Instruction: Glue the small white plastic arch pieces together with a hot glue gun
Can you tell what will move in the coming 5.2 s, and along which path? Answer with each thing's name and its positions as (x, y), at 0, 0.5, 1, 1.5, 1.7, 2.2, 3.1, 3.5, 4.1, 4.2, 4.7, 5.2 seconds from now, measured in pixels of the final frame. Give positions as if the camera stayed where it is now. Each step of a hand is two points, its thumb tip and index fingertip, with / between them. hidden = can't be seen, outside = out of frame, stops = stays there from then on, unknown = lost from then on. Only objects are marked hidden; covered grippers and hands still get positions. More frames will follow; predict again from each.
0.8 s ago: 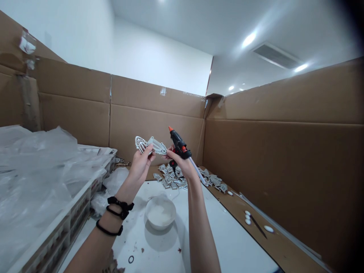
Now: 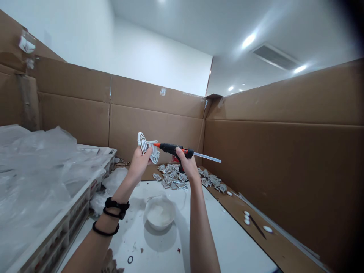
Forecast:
black and orange hot glue gun: (175, 150) (174, 150) (175, 151) (175, 151) (175, 150) (177, 145) (209, 175) (207, 173) (204, 169) (202, 160) (174, 149) (178, 144)
white plastic arch assembly: (148, 147) (149, 147) (150, 148) (150, 148) (149, 148) (149, 148) (168, 201) (170, 204) (167, 178) (163, 165) (156, 155) (159, 151)
left hand: (154, 147)/(154, 143) (154, 147)/(154, 143) (155, 147)/(155, 144) (156, 148)/(155, 145) (155, 147)/(155, 144) (156, 147)/(155, 147) (164, 207)/(165, 203) (166, 211)/(167, 207) (167, 181)/(164, 183) (167, 169)/(165, 171) (163, 158)/(160, 160) (161, 161)/(157, 157)
right hand: (175, 147)/(173, 159) (175, 146)/(174, 160) (175, 147)/(176, 162) (176, 147)/(178, 162) (175, 147)/(178, 162) (171, 147)/(172, 154) (203, 168)/(201, 170) unknown

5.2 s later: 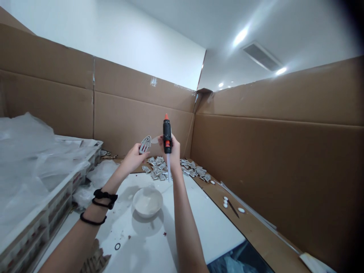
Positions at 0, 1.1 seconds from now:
black and orange hot glue gun: (167, 136) (157, 142)
right hand: (159, 140)/(160, 139) (152, 149)/(151, 149)

